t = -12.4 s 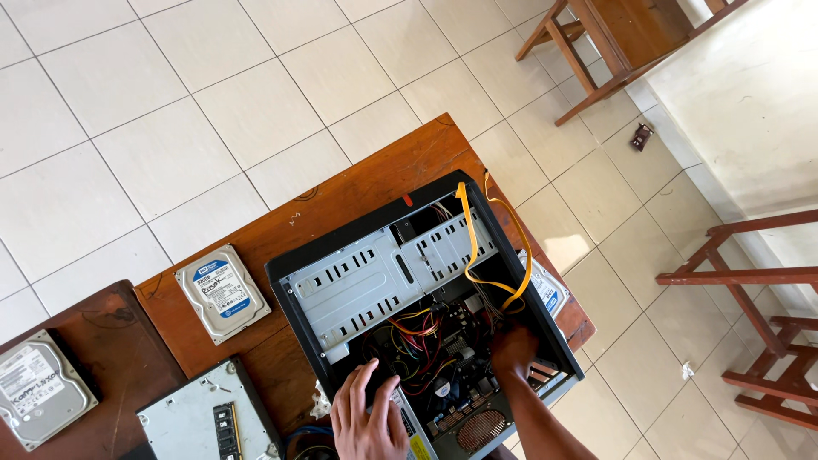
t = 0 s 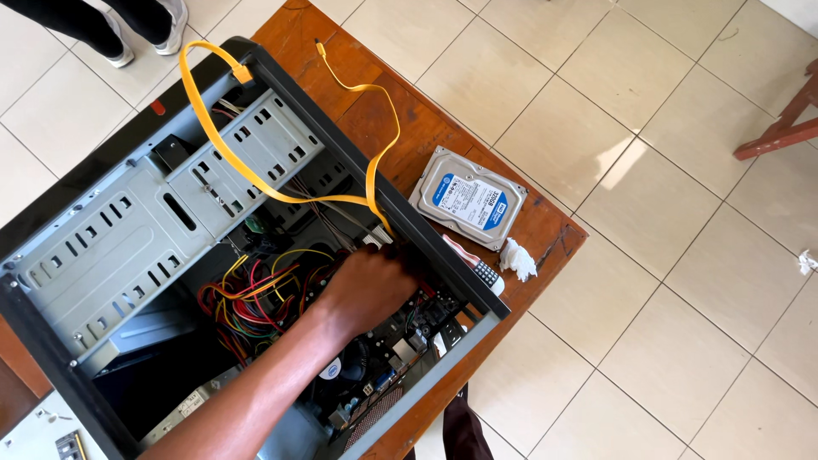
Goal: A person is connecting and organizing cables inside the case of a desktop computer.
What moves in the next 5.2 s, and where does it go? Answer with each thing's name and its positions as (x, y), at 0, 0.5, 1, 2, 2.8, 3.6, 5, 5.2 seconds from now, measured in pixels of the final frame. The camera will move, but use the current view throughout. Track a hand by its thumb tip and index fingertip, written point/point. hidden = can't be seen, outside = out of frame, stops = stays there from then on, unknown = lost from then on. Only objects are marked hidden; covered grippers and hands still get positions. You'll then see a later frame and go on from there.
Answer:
left hand: (396, 277)/(402, 278) (408, 292)/(415, 279) (319, 385)/(343, 347) outside/(354, 442) outside/(346, 449) outside/(347, 451) (346, 448)/(373, 434) (350, 453)/(372, 436)

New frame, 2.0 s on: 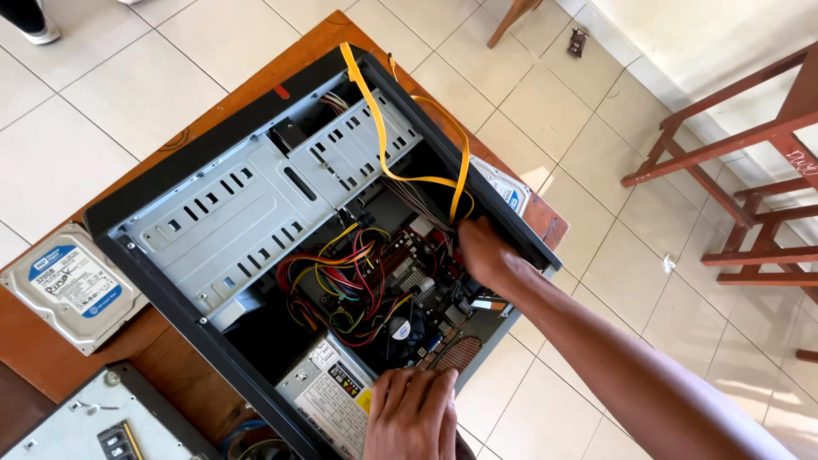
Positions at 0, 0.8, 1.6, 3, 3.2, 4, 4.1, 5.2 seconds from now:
left hand: (449, 394)/(454, 373) (453, 397)/(458, 374) (451, 400)/(453, 378) (436, 386)/(447, 377) (441, 389)/(450, 377) (444, 391)/(452, 376) (444, 392)/(452, 377) (413, 377)/(427, 354)
right hand: (480, 256)/(468, 268) (481, 260)/(466, 267) (469, 244)/(467, 262) (466, 240)/(461, 252) (467, 230)/(467, 251) (466, 245)/(459, 258) (467, 250)/(457, 260) (580, 394)/(556, 382)

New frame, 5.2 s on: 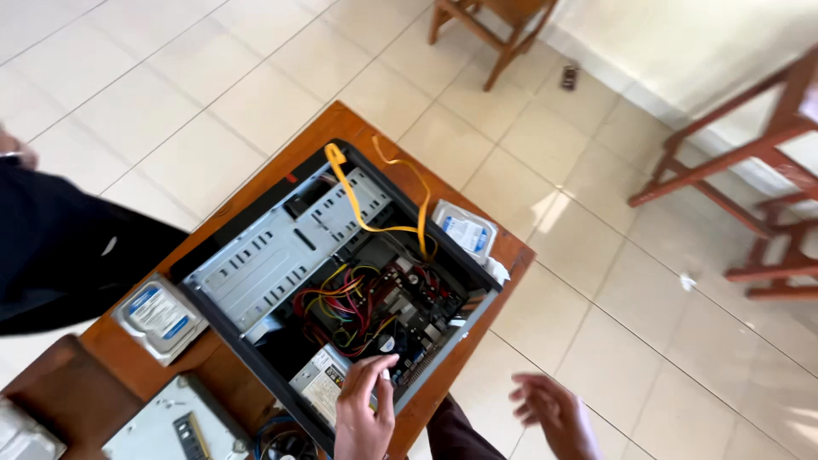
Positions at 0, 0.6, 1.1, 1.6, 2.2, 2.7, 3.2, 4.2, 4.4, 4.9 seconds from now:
multicolored power supply cable bundle: (336, 302) (336, 302) (329, 298) (339, 308) (336, 306) (338, 305) (352, 313) (339, 306) (337, 299) (336, 295)
left hand: (384, 373)/(396, 357) (373, 351)/(375, 325) (369, 302)/(355, 278) (347, 318)/(340, 313) (327, 317)/(319, 313) (344, 299)/(341, 299) (353, 315)/(353, 308) (295, 303)/(291, 291) (290, 304)/(274, 276) (381, 318)/(371, 310)
right hand: (529, 390)/(513, 382) (515, 300)/(503, 302) (503, 286)/(489, 288) (481, 285)/(469, 282) (383, 304)/(371, 298) (354, 303)/(348, 302) (382, 308)/(378, 309) (382, 294)/(379, 289) (379, 281)/(375, 280) (383, 288)/(377, 291)

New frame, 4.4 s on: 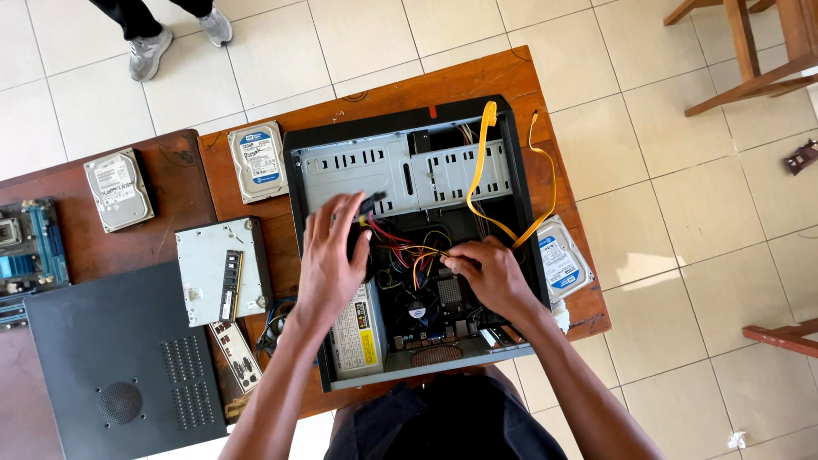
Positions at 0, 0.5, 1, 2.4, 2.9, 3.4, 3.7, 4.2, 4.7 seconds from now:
left hand: (362, 231)/(363, 198) (428, 291)/(425, 277) (408, 280)/(409, 264) (405, 266)/(410, 241) (405, 265)/(412, 244) (407, 266)/(413, 248) (402, 271)/(413, 259) (421, 304)/(436, 285) (435, 292)/(439, 282)
right hand: (449, 260)/(446, 255) (448, 268)/(441, 265) (455, 290)/(447, 270) (448, 270)/(436, 258) (447, 278)/(435, 264) (445, 293)/(433, 277) (439, 314)/(429, 300) (445, 332)/(436, 320) (448, 327)/(437, 313)

